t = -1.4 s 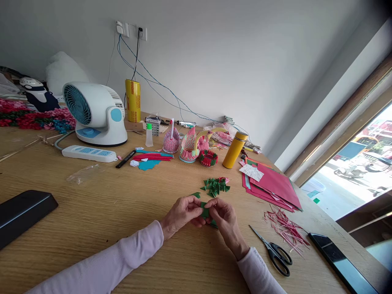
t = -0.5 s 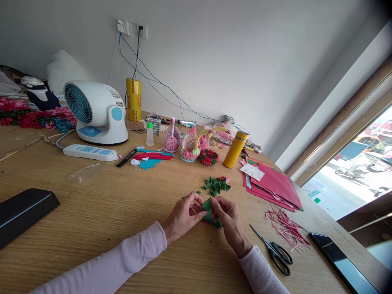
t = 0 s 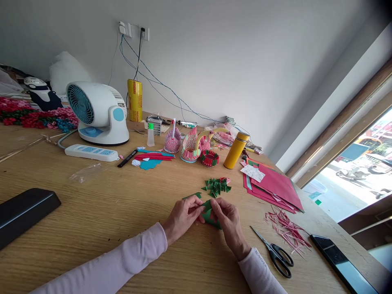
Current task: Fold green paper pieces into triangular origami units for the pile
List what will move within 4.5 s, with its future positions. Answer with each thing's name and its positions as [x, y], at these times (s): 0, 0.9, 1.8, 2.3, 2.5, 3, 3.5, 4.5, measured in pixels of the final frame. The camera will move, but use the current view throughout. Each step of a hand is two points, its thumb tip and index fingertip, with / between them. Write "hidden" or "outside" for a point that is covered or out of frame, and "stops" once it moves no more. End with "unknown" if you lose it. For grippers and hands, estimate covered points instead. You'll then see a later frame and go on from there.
small folded green paper piece: [207, 206] [205, 209] [216, 202] hidden hidden hidden hidden hidden
green paper strip: [197, 195] [197, 195] [197, 195] [197, 191] [204, 199] [207, 201] [207, 207] [206, 203]
left hand: [206, 207]/[204, 210] [208, 208]/[205, 214] [192, 191]/[192, 195] [194, 194]/[193, 198] [201, 196]/[202, 202] [206, 202]/[204, 207] [204, 203]/[204, 203] [206, 204]/[204, 203]
right hand: [212, 201]/[208, 210] [208, 205]/[206, 211] [221, 197]/[216, 197] [217, 198]/[213, 200] [211, 201]/[209, 202] [208, 204]/[208, 207] stops

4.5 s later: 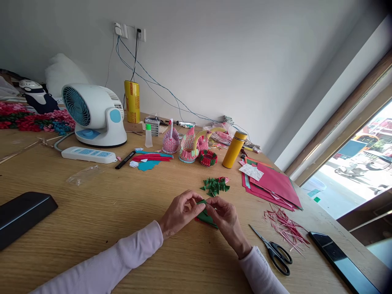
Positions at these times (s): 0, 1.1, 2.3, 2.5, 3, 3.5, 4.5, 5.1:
left hand: [203, 204]/[202, 203] [205, 204]/[201, 206] [204, 203]/[201, 209] [202, 200]/[201, 207] [202, 200]/[205, 209] [206, 208]/[205, 205] [199, 195]/[200, 205] [203, 200]/[203, 210]
right hand: [206, 206]/[204, 207] [206, 205]/[204, 208] [206, 204]/[206, 210] [209, 202]/[204, 205] [210, 202]/[203, 199] [209, 203]/[205, 202] [210, 209]/[201, 205] [207, 204]/[205, 208]

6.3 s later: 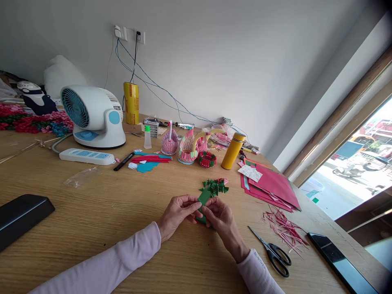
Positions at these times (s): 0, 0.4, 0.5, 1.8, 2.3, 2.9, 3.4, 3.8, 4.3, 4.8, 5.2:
green paper strip: [204, 198] [203, 208] [204, 207] [202, 212] [203, 212] [203, 207] [204, 202] [202, 203] stops
left hand: [202, 204]/[203, 205] [204, 206]/[202, 210] [204, 206]/[202, 210] [202, 206]/[203, 211] [203, 206]/[202, 209] [201, 201]/[200, 204] [202, 205]/[203, 202] [203, 209]/[203, 211] stops

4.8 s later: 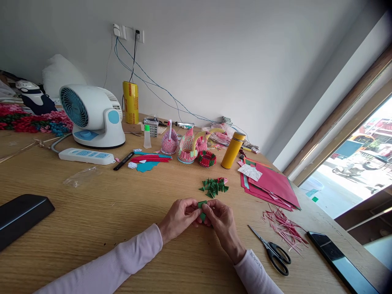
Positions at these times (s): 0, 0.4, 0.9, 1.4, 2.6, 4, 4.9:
left hand: [204, 211]/[204, 214] [205, 210]/[202, 213] [203, 210]/[202, 213] [198, 199]/[201, 205] [202, 203]/[202, 207] [203, 208]/[204, 207] [205, 209]/[206, 214]
right hand: [204, 205]/[203, 210] [208, 202]/[208, 202] [204, 207]/[207, 210] [205, 208]/[206, 213] [207, 203]/[209, 210] [207, 204]/[205, 211] [204, 207]/[203, 212]

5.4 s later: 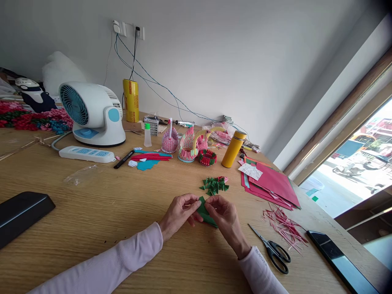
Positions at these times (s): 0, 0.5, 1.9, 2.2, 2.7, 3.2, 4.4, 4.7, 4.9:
green paper strip: [202, 204] [203, 205] [201, 207] [200, 206] [198, 195] [201, 191] [202, 192] [200, 196] [200, 197]
left hand: [204, 203]/[202, 204] [206, 206]/[207, 210] [203, 206]/[203, 208] [201, 204]/[200, 206] [198, 191]/[198, 195] [201, 189]/[201, 191] [202, 192]/[200, 194] stops
right hand: [206, 204]/[206, 205] [206, 205]/[203, 206] [206, 207]/[205, 209] [204, 206]/[200, 209] [204, 197]/[199, 193] [201, 190]/[204, 182] [201, 194]/[203, 189] [202, 194]/[202, 194] [203, 195]/[201, 196]

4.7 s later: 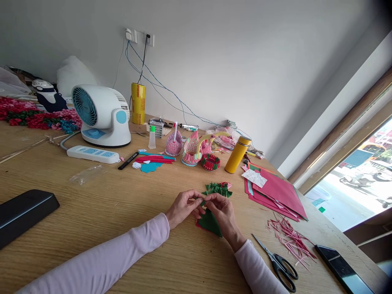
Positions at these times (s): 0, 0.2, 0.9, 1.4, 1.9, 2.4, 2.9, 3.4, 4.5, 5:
left hand: [205, 200]/[205, 200] [205, 199]/[204, 200] [204, 198]/[203, 202] [204, 197]/[203, 202] [206, 203]/[203, 200] [205, 202]/[203, 198] [204, 201]/[202, 201] [204, 205]/[203, 201] [209, 207]/[204, 202] [204, 202]/[205, 203]
right hand: [205, 200]/[205, 200] [206, 201]/[204, 202] [210, 197]/[209, 194] [210, 202]/[208, 196] [207, 205]/[205, 199] [209, 202]/[208, 209] [206, 204]/[206, 204] [206, 209]/[202, 206] [207, 205]/[208, 196] [208, 204]/[207, 197]

